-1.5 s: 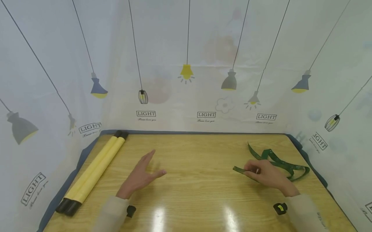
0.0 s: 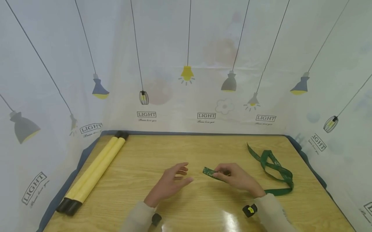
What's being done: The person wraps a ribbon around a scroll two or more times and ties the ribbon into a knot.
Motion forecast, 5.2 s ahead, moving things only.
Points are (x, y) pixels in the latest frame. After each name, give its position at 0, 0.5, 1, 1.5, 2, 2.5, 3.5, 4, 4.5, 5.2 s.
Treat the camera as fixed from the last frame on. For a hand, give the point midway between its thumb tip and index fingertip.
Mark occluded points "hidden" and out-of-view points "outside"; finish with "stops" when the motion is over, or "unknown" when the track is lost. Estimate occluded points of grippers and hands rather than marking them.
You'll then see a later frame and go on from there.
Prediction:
green patterned ribbon: (279, 174) (275, 175) (274, 175) (266, 172) (224, 175) (223, 174) (217, 171) stops
left hand: (191, 167) (201, 170) (198, 171) (187, 166) (176, 162) (165, 162) (144, 163) (144, 165) (131, 151) (112, 154)
right hand: (213, 172) (207, 175) (209, 178) (217, 177) (226, 175) (238, 174) (249, 168) stops

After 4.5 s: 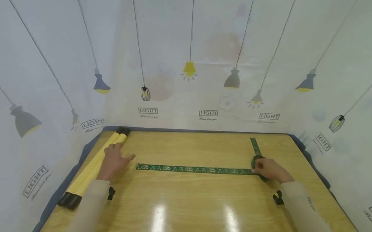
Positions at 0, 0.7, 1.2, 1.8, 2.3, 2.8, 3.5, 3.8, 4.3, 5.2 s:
yellow scroll with dark end caps: (96, 164) (98, 164) (98, 163) (117, 164) (141, 165) (166, 165) (196, 168) (199, 170) stops
left hand: (132, 148) (113, 150) (113, 153) (127, 151) (147, 149) (171, 148) (198, 149) (201, 152) (200, 151) (172, 157)

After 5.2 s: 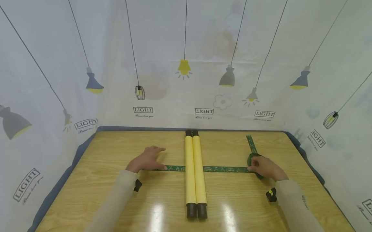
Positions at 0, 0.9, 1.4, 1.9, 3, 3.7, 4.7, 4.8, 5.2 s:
green patterned ribbon: (213, 169) (212, 169) (208, 171) (207, 172) stops
left hand: (167, 156) (154, 167) (144, 160) (132, 159) (94, 157) (84, 159) (159, 166) (162, 167) (164, 168)
right hand: (247, 166) (247, 166) (247, 173) (258, 174) (282, 166) (299, 157) (245, 162) (244, 162) (245, 169)

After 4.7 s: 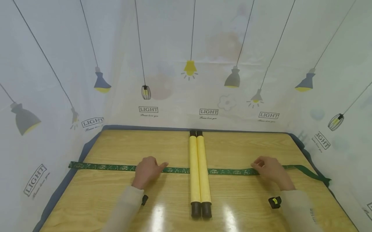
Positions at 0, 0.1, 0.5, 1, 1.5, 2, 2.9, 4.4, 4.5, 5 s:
green patterned ribbon: (209, 171) (209, 171) (209, 171) (209, 171) (209, 172) (209, 171) (210, 170) (202, 155) stops
left hand: (163, 165) (167, 166) (168, 167) (169, 167) (168, 159) (178, 145) (196, 150) (199, 146) (200, 146) (199, 158)
right hand: (250, 162) (248, 163) (249, 170) (247, 169) (240, 158) (230, 150) (211, 146) (209, 156) stops

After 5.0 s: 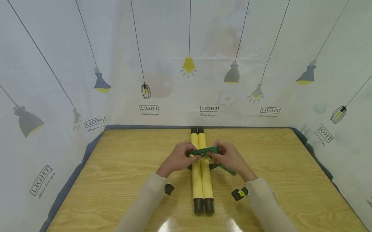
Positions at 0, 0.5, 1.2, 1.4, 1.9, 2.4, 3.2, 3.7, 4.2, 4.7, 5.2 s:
green patterned ribbon: (203, 153) (203, 153) (201, 154) (200, 153) (201, 150) (200, 150) (200, 159) stops
left hand: (200, 155) (197, 153) (188, 144) (186, 142) (179, 141) (166, 141) (152, 151) (147, 159) (145, 164) (137, 162) (121, 161)
right hand: (210, 152) (210, 152) (215, 147) (219, 145) (223, 146) (234, 148) (247, 153) (252, 156) (251, 161) (263, 159) (281, 156)

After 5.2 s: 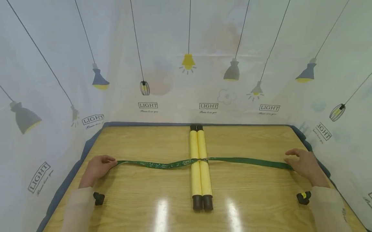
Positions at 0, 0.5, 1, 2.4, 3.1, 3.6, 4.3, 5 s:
left hand: (120, 159) (150, 154) (175, 164) (181, 160) (188, 156) (190, 155) (192, 155) (193, 154)
right hand: (280, 154) (273, 155) (278, 162) (274, 150) (259, 142) (245, 139) (223, 140) (202, 137)

